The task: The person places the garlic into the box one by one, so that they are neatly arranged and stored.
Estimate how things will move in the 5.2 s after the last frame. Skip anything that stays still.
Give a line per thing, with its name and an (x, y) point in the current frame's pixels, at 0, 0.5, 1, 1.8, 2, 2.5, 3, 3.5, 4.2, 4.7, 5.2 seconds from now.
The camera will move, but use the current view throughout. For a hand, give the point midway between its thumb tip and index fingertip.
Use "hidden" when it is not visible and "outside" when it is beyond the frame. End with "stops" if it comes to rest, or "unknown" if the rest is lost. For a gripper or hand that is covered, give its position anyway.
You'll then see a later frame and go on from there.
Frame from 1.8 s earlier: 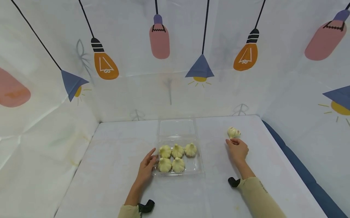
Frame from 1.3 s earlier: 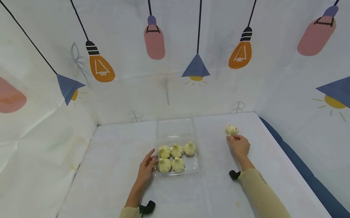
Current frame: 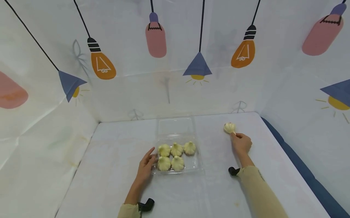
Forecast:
white garlic bulb: (230, 128) (222, 132) (212, 135) (203, 143) (200, 145) (194, 150) (192, 152) (191, 154) (191, 157) (191, 159) (190, 161)
right hand: (237, 135) (231, 129) (219, 129) (207, 137) (205, 140) (199, 144) (196, 148) (194, 150) (193, 153) (192, 155) (192, 156)

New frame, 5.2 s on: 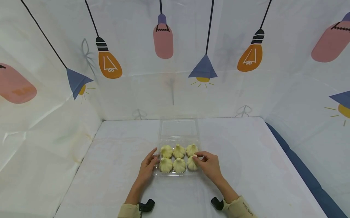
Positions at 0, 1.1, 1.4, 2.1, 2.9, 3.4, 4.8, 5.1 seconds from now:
left hand: (156, 155) (156, 155) (156, 155) (157, 155) (151, 146) (149, 125) (159, 128) (158, 125)
right hand: (194, 159) (193, 160) (193, 160) (193, 160) (203, 142) (202, 124) (200, 128) (201, 125)

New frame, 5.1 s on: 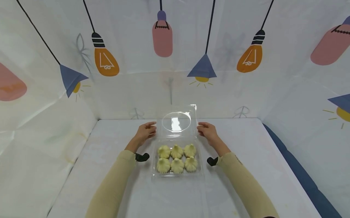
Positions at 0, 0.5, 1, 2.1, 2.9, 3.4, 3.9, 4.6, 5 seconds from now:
left hand: (155, 125) (155, 120) (155, 125) (152, 136) (152, 151) (152, 158) stops
right hand: (199, 126) (199, 121) (204, 122) (204, 138) (202, 153) (201, 158) (201, 159) (199, 155) (199, 156)

